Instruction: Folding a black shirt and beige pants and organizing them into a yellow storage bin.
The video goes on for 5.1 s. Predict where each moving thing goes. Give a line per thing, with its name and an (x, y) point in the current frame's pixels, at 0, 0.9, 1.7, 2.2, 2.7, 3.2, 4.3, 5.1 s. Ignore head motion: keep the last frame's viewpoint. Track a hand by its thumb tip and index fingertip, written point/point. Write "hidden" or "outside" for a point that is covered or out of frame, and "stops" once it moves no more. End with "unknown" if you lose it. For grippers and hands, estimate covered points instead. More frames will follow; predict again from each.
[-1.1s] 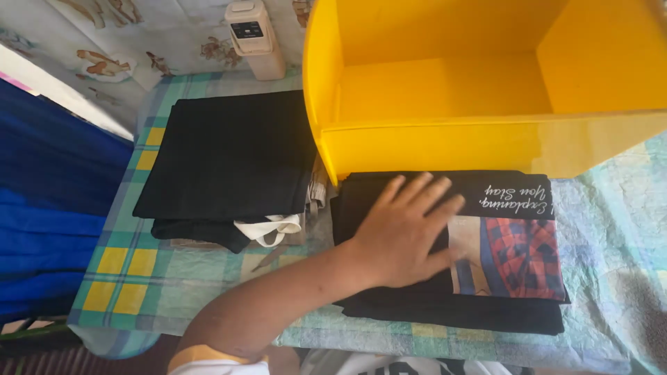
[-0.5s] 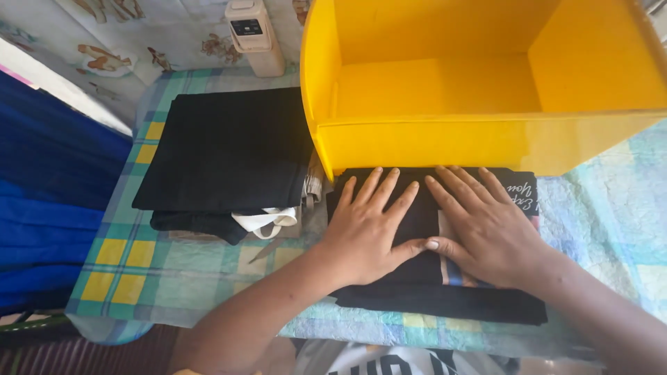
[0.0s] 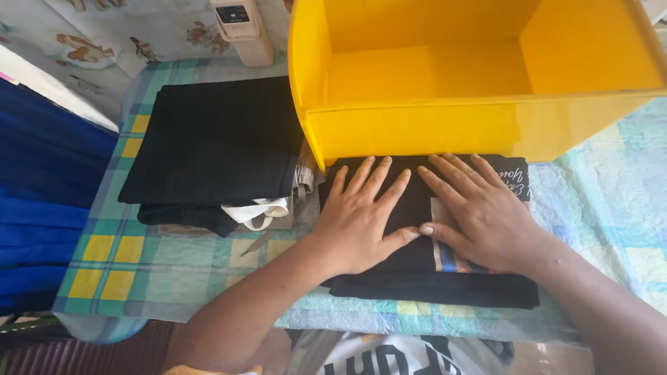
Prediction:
left hand: (418, 228)/(410, 171) (220, 230)/(214, 166) (242, 206)/(202, 160) (214, 206)/(201, 145) (198, 193)/(215, 167) (192, 183)/(189, 203) (241, 191)/(212, 199) (243, 188)/(208, 152)

